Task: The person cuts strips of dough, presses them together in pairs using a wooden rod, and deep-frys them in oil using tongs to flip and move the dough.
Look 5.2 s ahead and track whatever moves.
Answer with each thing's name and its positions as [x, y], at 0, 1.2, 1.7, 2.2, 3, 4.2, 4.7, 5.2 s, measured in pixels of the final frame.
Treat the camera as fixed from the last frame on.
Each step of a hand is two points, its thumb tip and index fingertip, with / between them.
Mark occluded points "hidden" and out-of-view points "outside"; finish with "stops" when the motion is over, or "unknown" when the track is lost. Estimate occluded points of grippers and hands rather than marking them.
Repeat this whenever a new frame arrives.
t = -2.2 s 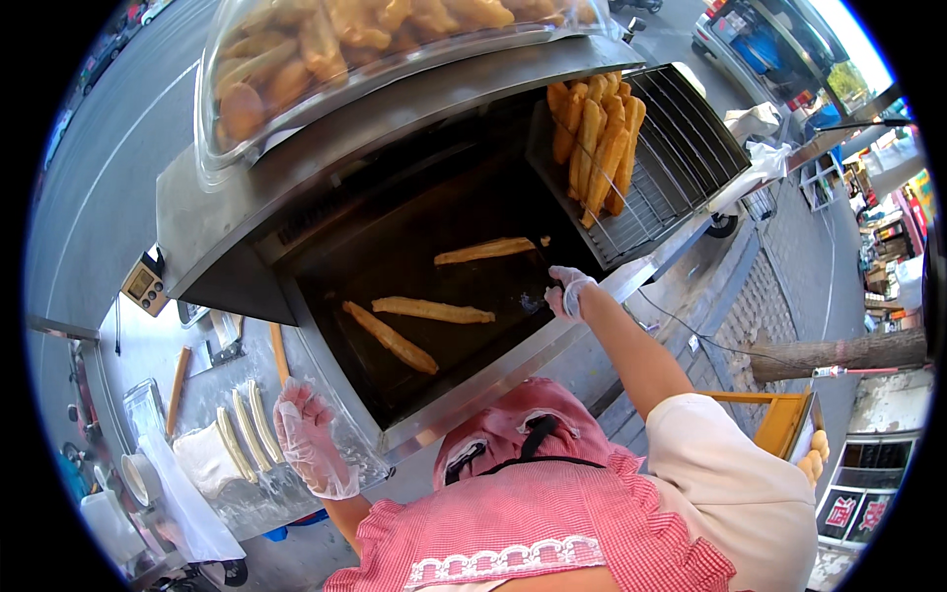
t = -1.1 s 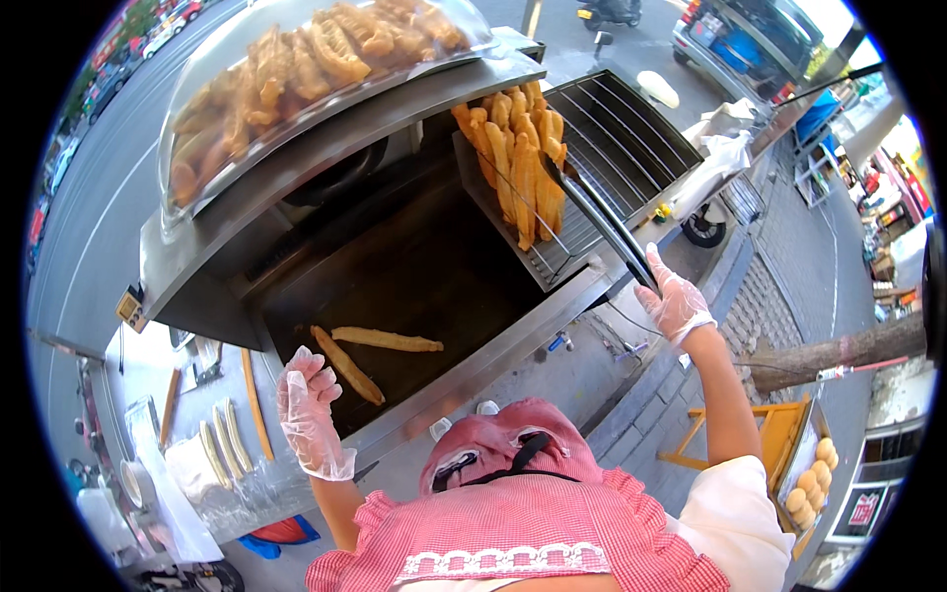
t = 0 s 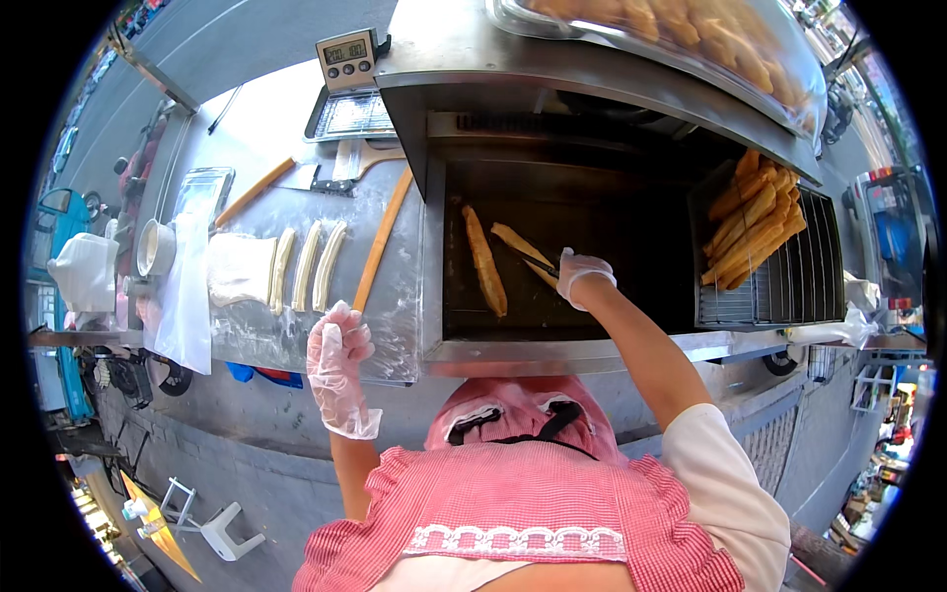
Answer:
long metal tongs: [543, 268] [816, 325] [809, 301] [572, 293] [539, 303] [742, 334] [760, 318] [739, 294]
golden fried dough stick: [527, 252] [803, 267] [776, 258] [776, 258] [776, 258] [776, 258] [776, 258] hidden
golden fried dough stick: [484, 260] [484, 260] [484, 260] [484, 260] [502, 246] [587, 261] stops
left hand: [328, 325]/[339, 310] [543, 243]/[550, 233] [555, 270]/[555, 256] [361, 307]/[368, 288] [297, 291]/[308, 276] [396, 240]/[407, 229] [426, 296]/[430, 280] [324, 334]/[316, 328]
right hand: [574, 282]/[577, 257] [805, 393]/[828, 372] [804, 362]/[823, 344] [609, 341]/[623, 297] [557, 332]/[582, 299] [761, 404]/[782, 360] [792, 327]/[795, 330] [628, 239]/[634, 231]

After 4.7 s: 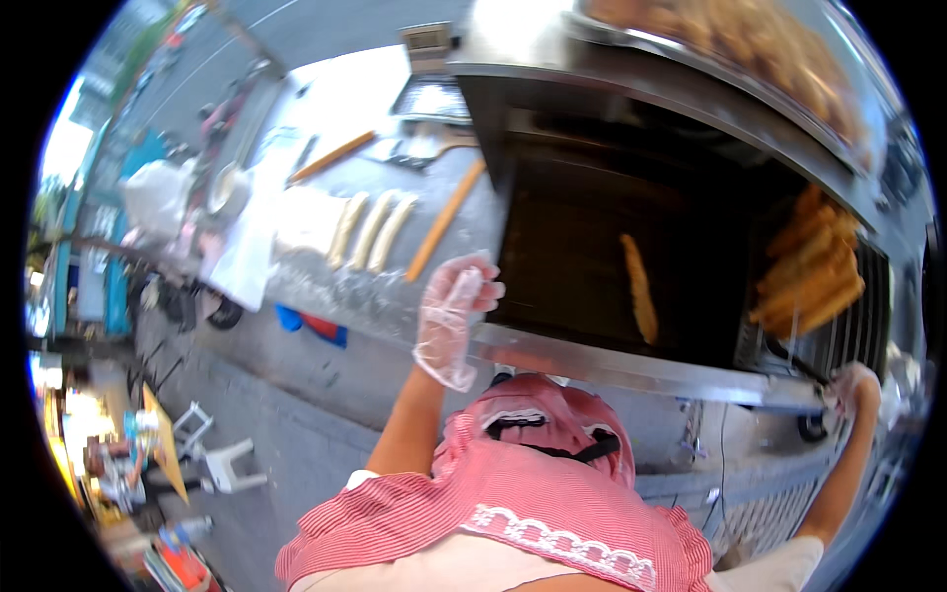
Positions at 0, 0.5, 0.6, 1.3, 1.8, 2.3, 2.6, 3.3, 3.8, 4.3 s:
long metal tongs: [799, 366] [789, 326] stops
paired raw dough strip: [391, 232] [391, 232] [391, 232] [387, 254] [383, 256] [559, 245] [589, 295] hidden hidden hidden
paired raw dough strip: [368, 231] [368, 231] [368, 231] [368, 231] [368, 231] [368, 231] [368, 231] [368, 231] [372, 237] [372, 256]
left hand: [474, 271]/[481, 259] [375, 298]/[369, 291] [380, 285]/[372, 281] [374, 286]/[368, 289] [327, 309]/[322, 302] [475, 250]/[476, 243] [537, 256]/[544, 251] [410, 262]/[402, 255] [373, 269]/[367, 274] [345, 294]/[342, 294]
right hand: [828, 382]/[831, 385] [679, 255]/[686, 249] [518, 224]/[529, 227] [418, 223]/[422, 219] [461, 200]/[465, 198] [654, 272]/[658, 272] [644, 318]/[649, 320] [555, 245]/[561, 247] [393, 212]/[400, 208] [427, 213]/[429, 209]

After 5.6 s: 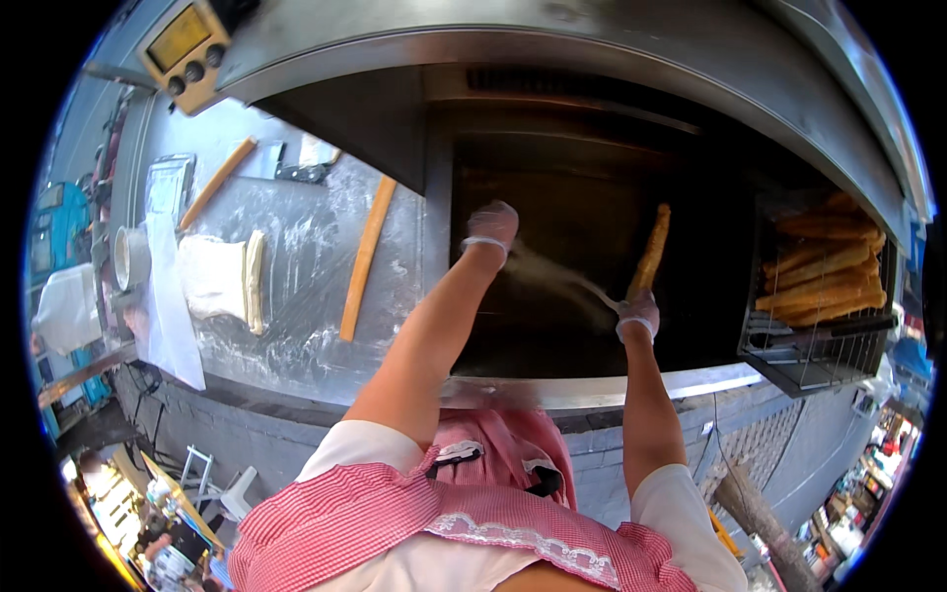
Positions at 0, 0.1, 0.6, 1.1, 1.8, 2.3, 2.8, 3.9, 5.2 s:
long metal tongs: [821, 332] [821, 332] [821, 332] [821, 332] [821, 332] [821, 332] [821, 332] [848, 330] [655, 371]
paired raw dough strip: [254, 281] [254, 281] [254, 281] [265, 275] [305, 300] [525, 265] [572, 255] [579, 258] [579, 258]
left hand: [498, 221]/[493, 218] [509, 229]/[501, 223] [266, 332]/[254, 332] [282, 310]/[279, 318] [252, 337]/[249, 334] [397, 243]/[397, 238] [490, 199]/[493, 197] [409, 357]/[395, 339] [383, 377]/[372, 355]
right hand: [630, 302]/[633, 299] [635, 305]/[637, 301] [449, 246]/[464, 243] [282, 242]/[291, 230] [399, 216]/[406, 210] [670, 269]/[676, 265] [634, 287]/[637, 286] [870, 352]/[887, 315] [686, 417]/[709, 380]

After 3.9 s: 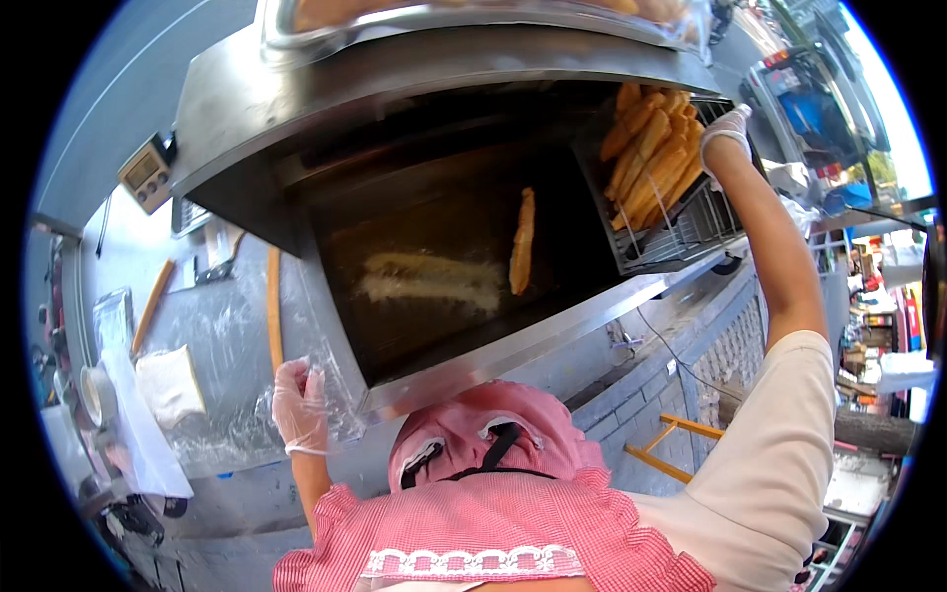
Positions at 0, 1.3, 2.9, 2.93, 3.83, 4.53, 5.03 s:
long metal tongs: [692, 192] [533, 306] [438, 291] [439, 291] [421, 243] [520, 267] [507, 293]
paired raw dough strip: [432, 265] [432, 265] [411, 278] [410, 278] [394, 265] [415, 296] [415, 296]
left hand: [316, 375]/[303, 365] [301, 394]/[288, 379] [298, 408]/[283, 393] [296, 408]/[281, 392] [284, 419]/[271, 408] [302, 392]/[287, 377] [303, 395]/[292, 379]
right hand: [721, 191]/[722, 155] [572, 338]/[577, 301] [476, 312]/[475, 280] [475, 311]/[474, 279] [455, 263]/[454, 233] [561, 285]/[560, 261] [542, 316]/[542, 283]

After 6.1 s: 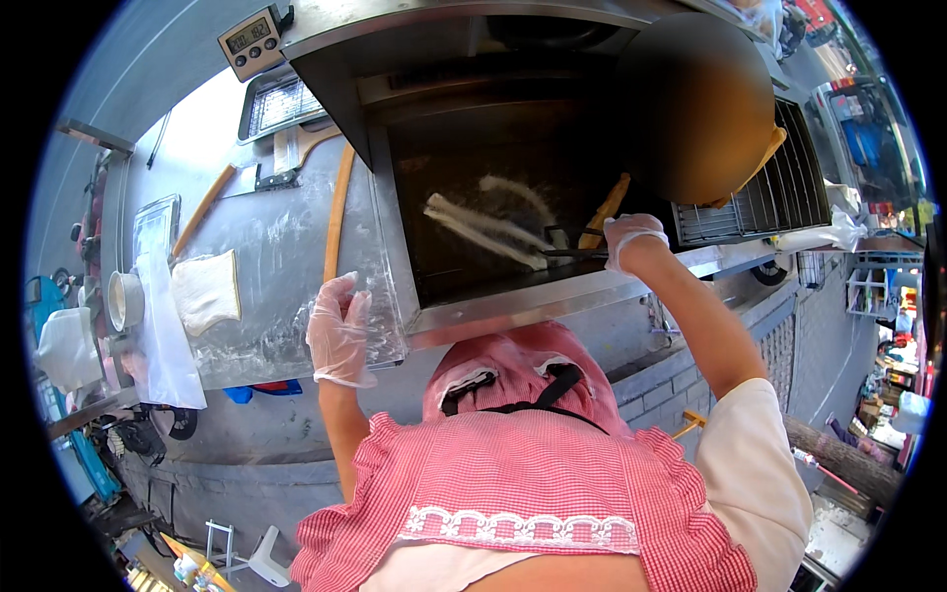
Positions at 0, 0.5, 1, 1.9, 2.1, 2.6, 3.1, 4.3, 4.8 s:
long metal tongs: [574, 246] [541, 195] [528, 188] [527, 201] [510, 199] [525, 191] [578, 234] [732, 259] [868, 262]
golden fried dough stick: [604, 213] [604, 213] [604, 213] [604, 213] [604, 213] [604, 213] [604, 213] [701, 196] [827, 180]
paired raw dough strip: [525, 197] [534, 204] [511, 187] [508, 201] [501, 201] stops
left hand: [362, 298]/[351, 279] [352, 308]/[340, 292] [342, 308]/[330, 291] [351, 300]/[340, 284] [359, 294]/[349, 275] [362, 299]/[352, 282] [383, 285]/[370, 267] [449, 247]/[442, 226] [520, 222]/[514, 202]
right hand: [616, 261]/[621, 237] [581, 212]/[590, 183] [558, 208]/[574, 189] [567, 222]/[580, 215] [541, 215]/[556, 211] [562, 215]/[571, 186] [615, 265]/[626, 244] [756, 335]/[767, 305] [884, 366]/[888, 329]

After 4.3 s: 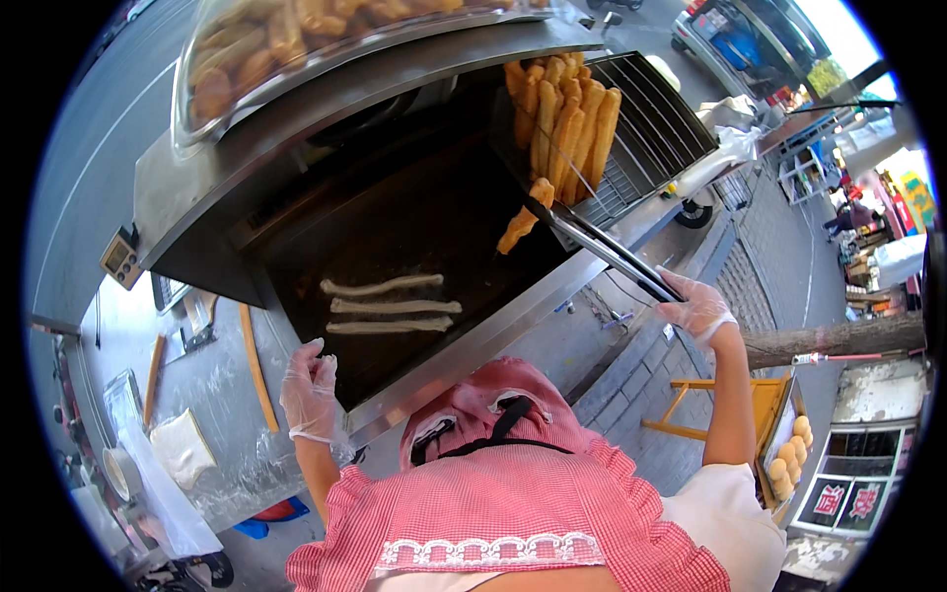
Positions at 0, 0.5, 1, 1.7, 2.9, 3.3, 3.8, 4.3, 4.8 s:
long metal tongs: [604, 250] [751, 175] [646, 175] [458, 316] [417, 267] [413, 265] [427, 266] [451, 271] [446, 292]
golden fried dough stick: [525, 216] [653, 124] [574, 162] stops
paired raw dough strip: [389, 326] [389, 326] [389, 326] [399, 315] [349, 345] stops
paired raw dough strip: [382, 287] [382, 287] [382, 287] [382, 287] [366, 286] [377, 277] [367, 290] [346, 305] [346, 305]
left hand: [329, 361]/[317, 346] [371, 320]/[360, 305] [357, 351]/[344, 337] [286, 430]/[274, 419] stops
right hand: [659, 311]/[663, 274] [820, 272]/[812, 226] [703, 228]/[707, 191] [494, 318]/[491, 292] [453, 274]/[445, 243] [445, 264]/[441, 244] [469, 261]/[460, 239] [495, 268]/[484, 239] [483, 290]/[479, 267]

